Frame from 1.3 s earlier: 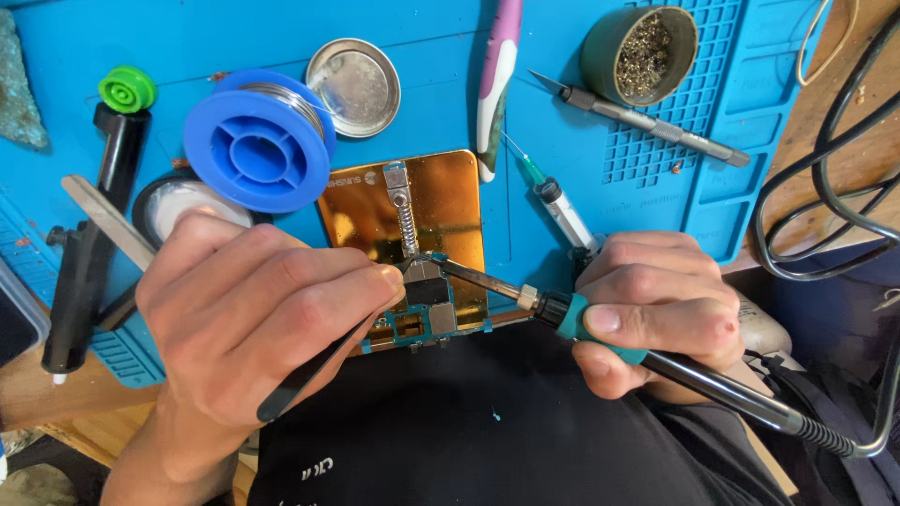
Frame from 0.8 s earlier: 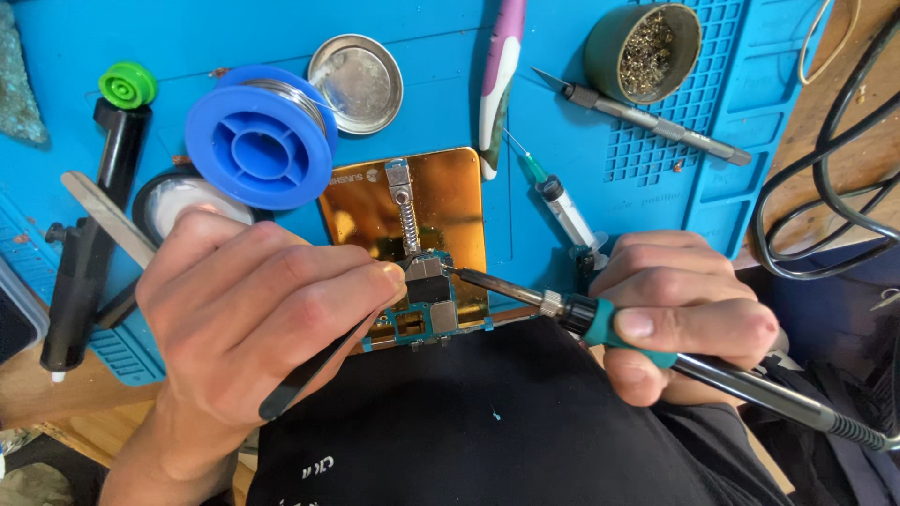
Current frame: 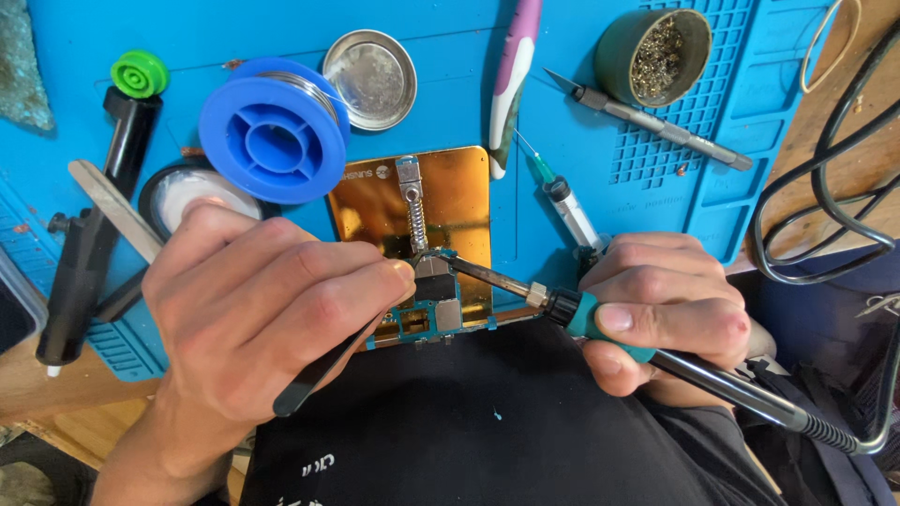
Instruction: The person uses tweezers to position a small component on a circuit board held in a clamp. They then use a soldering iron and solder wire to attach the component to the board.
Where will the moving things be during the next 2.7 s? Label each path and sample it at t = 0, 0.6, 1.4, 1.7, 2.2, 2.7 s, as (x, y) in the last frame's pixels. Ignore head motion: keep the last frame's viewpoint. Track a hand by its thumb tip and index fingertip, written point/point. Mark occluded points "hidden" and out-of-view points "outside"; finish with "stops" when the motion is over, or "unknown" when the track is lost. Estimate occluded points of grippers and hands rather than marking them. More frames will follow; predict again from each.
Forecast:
soldering iron with green grip: (585, 318) (587, 317) (585, 318) (628, 323) (644, 321) (659, 321)
black tweezers: (323, 365) (326, 364) (323, 365) (324, 367) (324, 368) (296, 388)
right hand: (602, 351)/(610, 313) (604, 352)/(615, 314) (600, 350)/(611, 315) (647, 357)/(681, 320) (658, 367)/(703, 322) (681, 367)/(717, 323)

